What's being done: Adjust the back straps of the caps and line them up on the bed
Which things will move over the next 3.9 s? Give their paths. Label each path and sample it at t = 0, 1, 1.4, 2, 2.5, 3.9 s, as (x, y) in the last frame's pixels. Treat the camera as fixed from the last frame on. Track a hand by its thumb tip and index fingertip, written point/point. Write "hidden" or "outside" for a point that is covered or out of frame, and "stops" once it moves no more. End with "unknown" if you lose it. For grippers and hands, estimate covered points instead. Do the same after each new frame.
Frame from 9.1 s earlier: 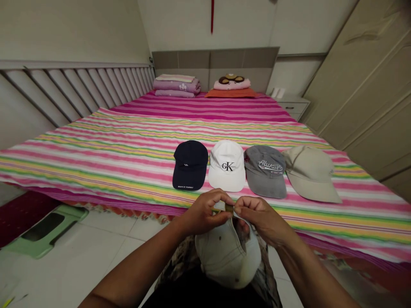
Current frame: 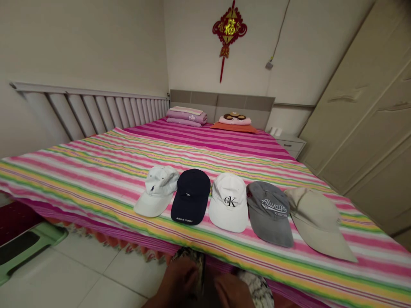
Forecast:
pale blue cap: (158, 188) (158, 188) (161, 184) (178, 208) (227, 282) outside
left hand: (193, 270)/(194, 274) (193, 228)/(193, 218) (164, 188)/(155, 181) (155, 233)/(158, 228) (194, 224)/(199, 224) (234, 260)/(231, 259)
right hand: (219, 282)/(215, 286) (246, 250)/(246, 249) (223, 269)/(220, 259) (221, 238)/(208, 233) (250, 251)/(242, 247) (254, 267)/(254, 280)

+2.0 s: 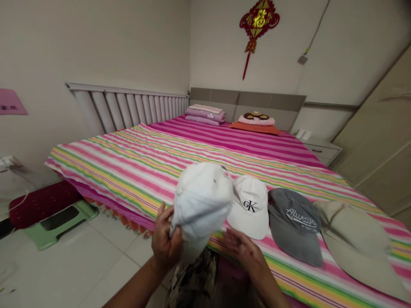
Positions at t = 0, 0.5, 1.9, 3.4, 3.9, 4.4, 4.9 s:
pale blue cap: (202, 205) (258, 289) outside hidden hidden (190, 185) (195, 188)
navy cap: (210, 193) (210, 193) (210, 193) (210, 193) (215, 202) (255, 242) (240, 250)
left hand: (178, 225)/(181, 221) (215, 223)/(219, 223) (259, 267)/(254, 265) unknown
right hand: (243, 242)/(227, 234) (280, 262)/(270, 256) (283, 279)/(281, 293) (217, 210)/(223, 210) (226, 201)/(223, 197) (284, 246)/(274, 231) (295, 271)/(265, 246)

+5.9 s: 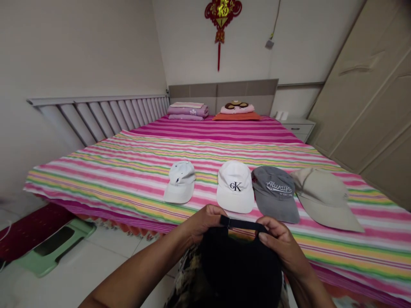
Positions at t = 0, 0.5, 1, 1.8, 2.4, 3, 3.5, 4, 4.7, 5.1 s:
navy cap: (241, 264) (212, 239) (178, 180) (178, 180) (178, 180) (178, 180) (178, 180) (178, 180) hidden hidden
white CK cap: (235, 185) (235, 185) (235, 185) (229, 180) (230, 242) (240, 259) (231, 253) (184, 198) (180, 181) (178, 181)
left hand: (229, 222)/(227, 222) (190, 189)/(188, 193) (165, 142)/(166, 143) (206, 182)/(211, 187) (222, 200)/(224, 203) (234, 220)/(235, 220) (227, 212)/(222, 216) (176, 159)/(176, 161) (180, 184)/(176, 171) (220, 207)/(220, 204)
right hand: (258, 232)/(258, 228) (237, 209)/(234, 204) (205, 154)/(206, 155) (239, 202)/(243, 203) (262, 211)/(247, 208) (241, 217)/(244, 221) (239, 215)/(241, 216) (213, 158)/(213, 169) (272, 216)/(274, 221) (279, 207)/(282, 205)

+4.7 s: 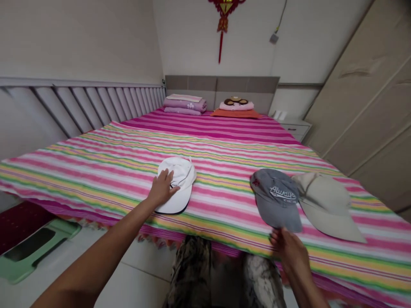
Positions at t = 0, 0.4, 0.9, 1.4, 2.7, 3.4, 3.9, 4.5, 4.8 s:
white CK cap: (177, 182) (185, 185) stops
gray Always cap: (276, 198) (275, 196) (243, 252) (263, 306) (263, 307) (256, 286) (258, 285) (260, 284) (262, 287)
left hand: (177, 186)/(173, 172) (221, 214)/(221, 211) (226, 211)/(229, 197) (251, 251)/(254, 237) (269, 268)/(263, 261) (263, 250)/(259, 248) (262, 249)/(257, 246) (259, 248)/(255, 245) (256, 245)/(251, 242)
right hand: (277, 226)/(279, 231) (284, 215)/(288, 214) (271, 272)/(268, 264) (265, 261)/(258, 247) (279, 269)/(273, 277) (274, 259)/(263, 249) (270, 251)/(272, 259) (286, 242)/(279, 241) (272, 247)/(275, 260)

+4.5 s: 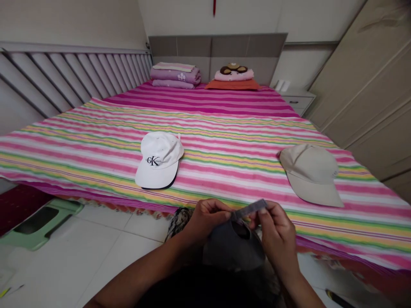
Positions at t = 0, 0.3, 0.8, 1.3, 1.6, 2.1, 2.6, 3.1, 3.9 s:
gray Always cap: (232, 244) (234, 246) (201, 214) (154, 157) stops
beige cap: (311, 173) (311, 173) (311, 173) (311, 173) (311, 173) (307, 169) (242, 186) (242, 242) (235, 250)
left hand: (232, 215)/(230, 212) (228, 213)/(226, 211) (167, 168)/(166, 166) (147, 113)/(143, 111) (168, 164)/(163, 148) (217, 203)/(221, 191) (218, 155)/(219, 152) (239, 205)/(240, 207) (229, 210)/(231, 214)
right hand: (259, 208)/(253, 208) (245, 214)/(247, 224) (244, 167)/(241, 181) (198, 128)/(198, 129) (246, 174)/(248, 175) (314, 190)/(322, 189) (254, 227)/(253, 221) (258, 202)/(246, 204) (245, 205)/(251, 213)

